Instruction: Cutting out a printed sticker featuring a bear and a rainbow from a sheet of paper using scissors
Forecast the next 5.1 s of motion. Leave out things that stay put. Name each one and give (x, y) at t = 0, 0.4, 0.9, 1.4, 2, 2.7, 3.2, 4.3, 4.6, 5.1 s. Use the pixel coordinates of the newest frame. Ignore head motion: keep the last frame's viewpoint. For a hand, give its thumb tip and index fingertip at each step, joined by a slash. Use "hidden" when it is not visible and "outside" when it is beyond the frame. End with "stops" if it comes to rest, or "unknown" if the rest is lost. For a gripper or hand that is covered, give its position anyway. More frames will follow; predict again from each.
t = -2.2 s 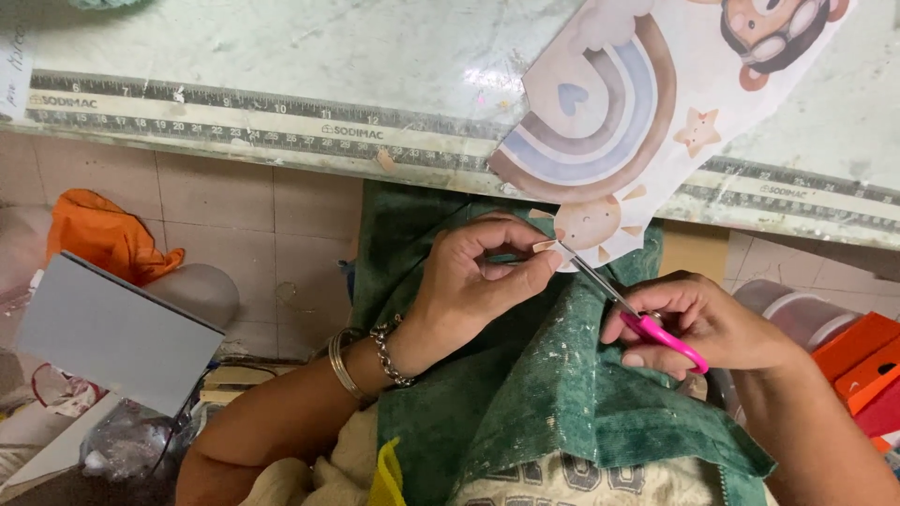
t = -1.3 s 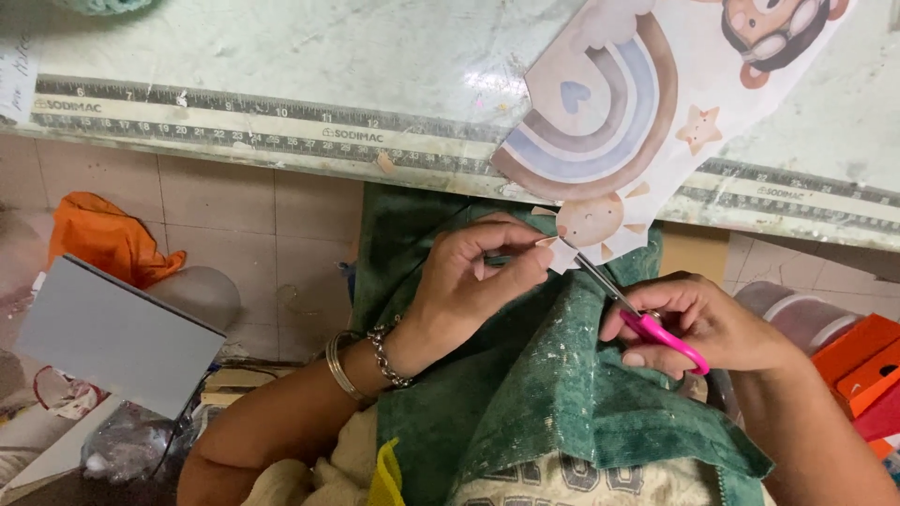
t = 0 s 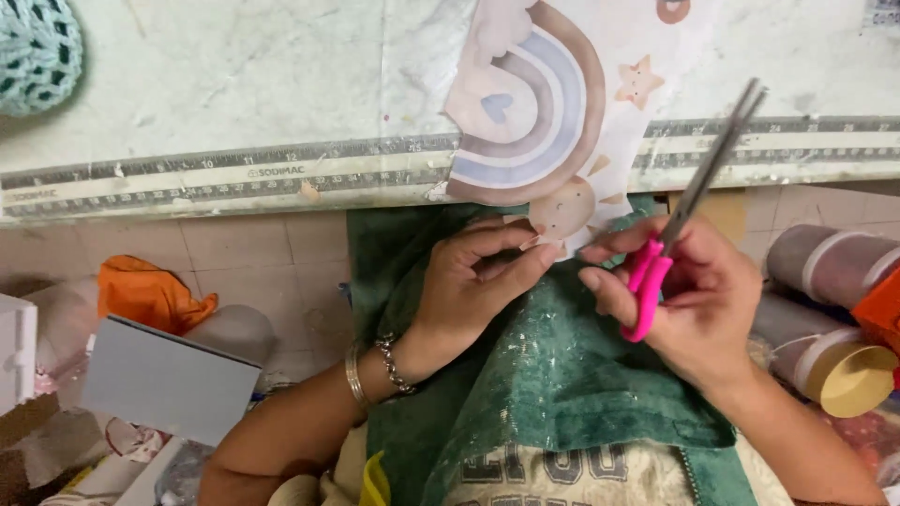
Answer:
printed bear and rainbow sticker sheet: (565, 91) (577, 91) (579, 92) (580, 93) (584, 95) (578, 89) (579, 87) (578, 68) stops
pink-handled scissors: (672, 232) (657, 222) (653, 221) (647, 225) (653, 222) (683, 232) (699, 250) (635, 312) stops
left hand: (548, 257)/(546, 260) (565, 254)/(572, 266) (555, 255)/(559, 245) (556, 241)/(557, 236) (561, 238)/(562, 245) (545, 233)/(557, 227) (578, 255)/(570, 263) (593, 242)/(589, 243) stops
right hand: (587, 285)/(621, 242) (579, 268)/(611, 238) (581, 263)/(611, 242) (581, 267)/(610, 247) (586, 261)/(614, 239) (612, 271)/(652, 238) (641, 298)/(660, 265) (609, 353)/(606, 328) stops

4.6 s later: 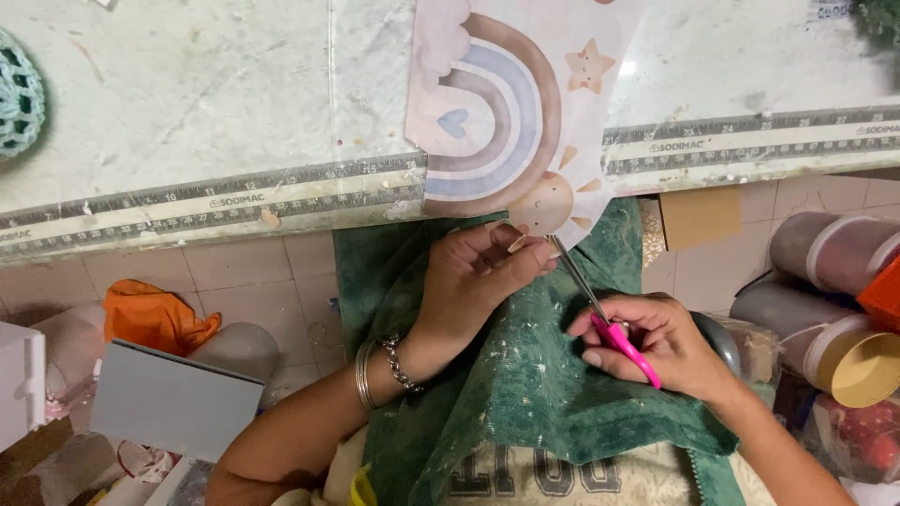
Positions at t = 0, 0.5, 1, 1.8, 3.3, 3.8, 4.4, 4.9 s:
printed bear and rainbow sticker sheet: (520, 84) (520, 86) (520, 83) (518, 84) (519, 85) (520, 84) (519, 80) (522, 61)
pink-handled scissors: (603, 316) (602, 317) (602, 315) (602, 315) (599, 315) (599, 314) (601, 314) (650, 318)
left hand: (549, 254)/(546, 255) (546, 251)/(544, 254) (546, 252)/(544, 251) (546, 252)/(545, 249) (546, 251)/(542, 253) (549, 253)/(546, 251) (540, 250)/(540, 244) (465, 211)/(509, 211)
right hand: (579, 362)/(575, 339) (578, 361)/(572, 338) (577, 362)/(574, 341) (579, 361)/(573, 342) (576, 358)/(573, 341) (576, 359)/(573, 342) (574, 358)/(571, 340) (632, 370)/(620, 338)

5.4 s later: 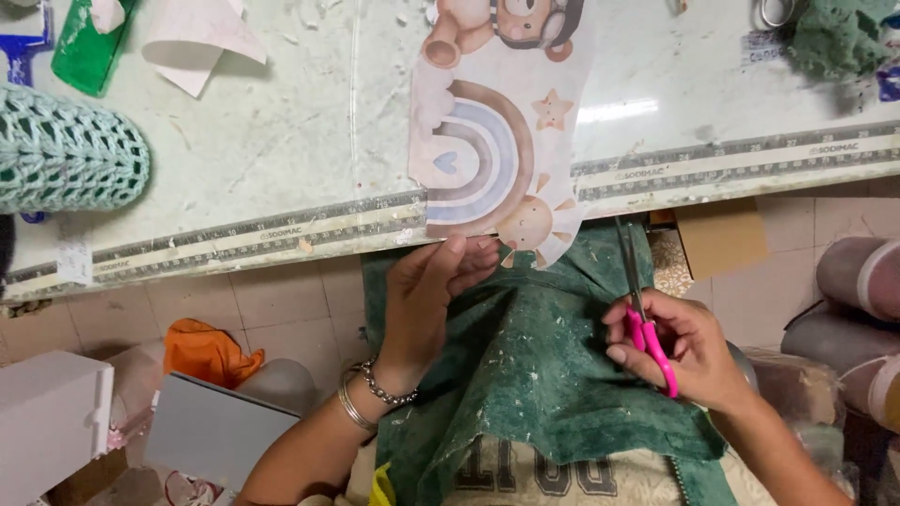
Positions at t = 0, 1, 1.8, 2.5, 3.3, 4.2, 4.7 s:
printed bear and rainbow sticker sheet: (498, 110) (501, 122) (495, 189) (459, 206) (469, 208) (470, 223) (470, 223)
pink-handled scissors: (638, 309) (619, 276) (715, 258) (681, 284) (643, 263) (657, 262) (657, 262)
left hand: (459, 242)/(490, 246) (507, 266)/(523, 258) (541, 253)/(550, 212) (541, 248)/(572, 246) (516, 260)/(569, 236) (520, 245)/(599, 257) (525, 251)/(604, 261)
right hand: (613, 357)/(609, 327) (595, 331)/(578, 258) (704, 322)/(661, 258) (630, 327)/(631, 262) (600, 306)/(602, 270) (610, 289)/(613, 256) (607, 289)/(610, 257)

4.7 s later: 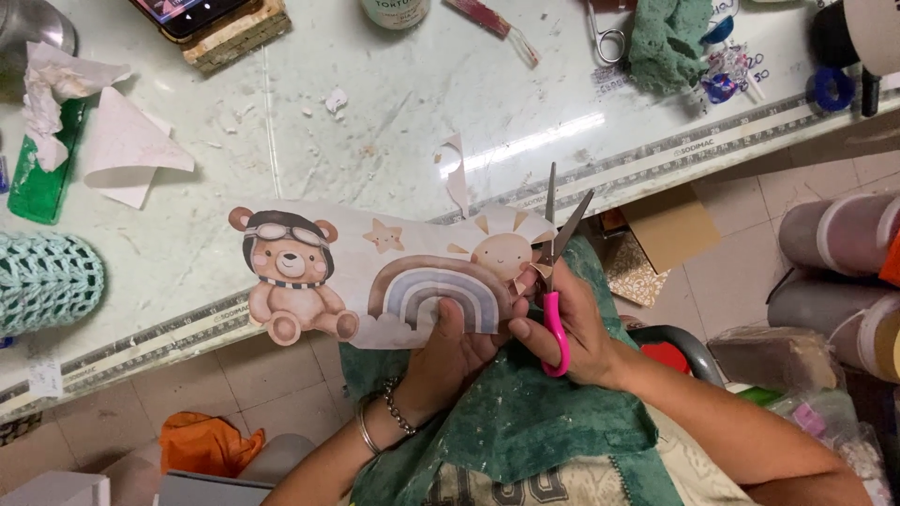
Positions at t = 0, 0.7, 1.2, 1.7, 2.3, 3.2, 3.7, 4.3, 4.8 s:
printed bear and rainbow sticker sheet: (385, 274) (385, 273) (385, 272) (383, 273) (384, 273) (378, 274) (374, 273) (365, 266) (353, 264)
left hand: (438, 288)/(518, 282) (439, 294)/(508, 275) (434, 296)/(507, 283) (438, 303)/(500, 276) (435, 301)/(505, 285) (431, 296)/(510, 289) (433, 297)/(497, 256) (435, 308)/(479, 254) (415, 303)/(459, 247)
right hand: (509, 309)/(511, 280) (506, 311)/(509, 283) (505, 309)/(511, 282) (509, 310)/(516, 284) (505, 309)/(513, 284) (509, 318)/(514, 296) (506, 324)/(505, 298) stops

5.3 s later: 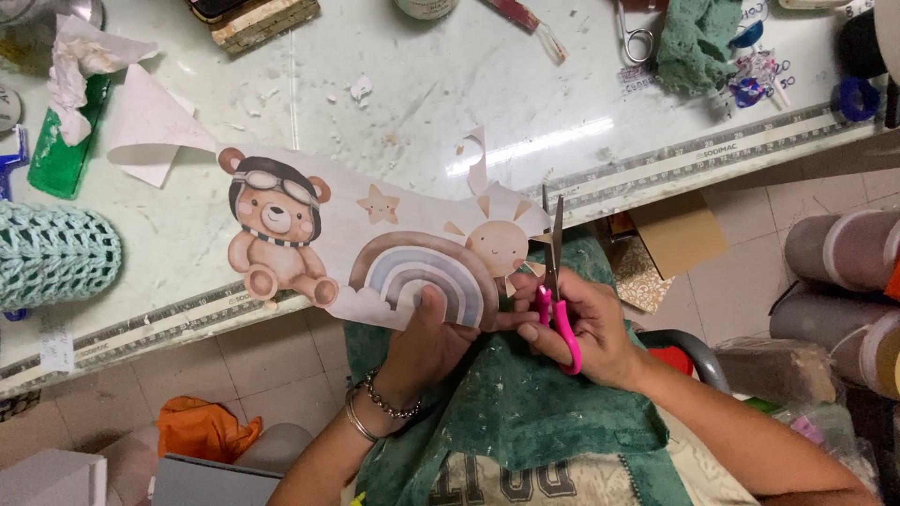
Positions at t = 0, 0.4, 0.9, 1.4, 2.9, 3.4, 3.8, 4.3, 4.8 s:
printed bear and rainbow sticker sheet: (371, 243) (367, 243) (363, 236) (361, 224) (346, 220) (353, 214) (385, 218) (436, 181) (394, 205)
pink-handled scissors: (554, 287) (552, 288) (551, 292) (544, 295) (598, 276) (599, 214) (564, 232) (570, 223) (567, 312)
left hand: (434, 272)/(471, 240) (434, 267)/(474, 246) (412, 270)/(454, 248) (391, 286)/(419, 267) (377, 290)/(439, 245) (409, 293)/(417, 280) (418, 297)/(428, 276) (462, 301)/(472, 297) (428, 295)/(386, 348)
right hand: (518, 323)/(520, 295) (516, 328)/(519, 297) (519, 335)/(521, 308) (512, 337)/(514, 310) (547, 322)/(550, 271) (546, 278)/(556, 235) (522, 292)/(531, 258) (503, 267)/(529, 245) (559, 373)/(549, 335)

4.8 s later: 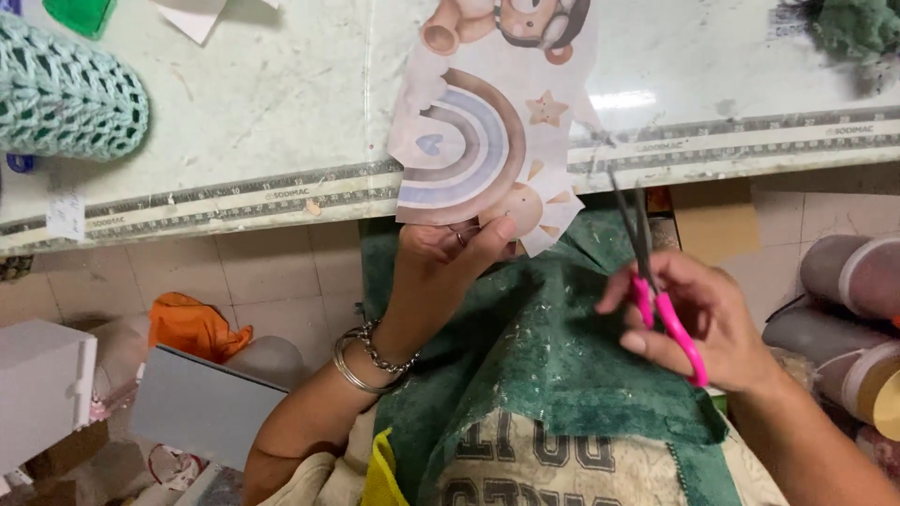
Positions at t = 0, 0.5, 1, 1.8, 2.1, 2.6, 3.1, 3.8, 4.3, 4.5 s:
pink-handled scissors: (648, 278) (603, 304) (603, 304) (603, 304) (602, 303) (600, 304) (599, 306) (600, 305) (641, 308) (688, 221)
left hand: (507, 230)/(449, 279) (499, 223)/(460, 270) (489, 233)/(498, 237) (492, 238)/(500, 238) (495, 233)/(502, 233) (494, 232)/(502, 230) (496, 234)/(502, 227) (498, 231)/(502, 226) (519, 227)/(522, 190) (536, 228)/(535, 179)
right hand: (623, 341)/(621, 299) (600, 356)/(578, 316) (583, 353)/(574, 325) (582, 354)/(574, 326) (580, 352)/(574, 326) (579, 348)/(572, 324) (578, 346)/(574, 325) (581, 347)/(577, 328) (604, 345)/(611, 316) (622, 281)/(639, 220)

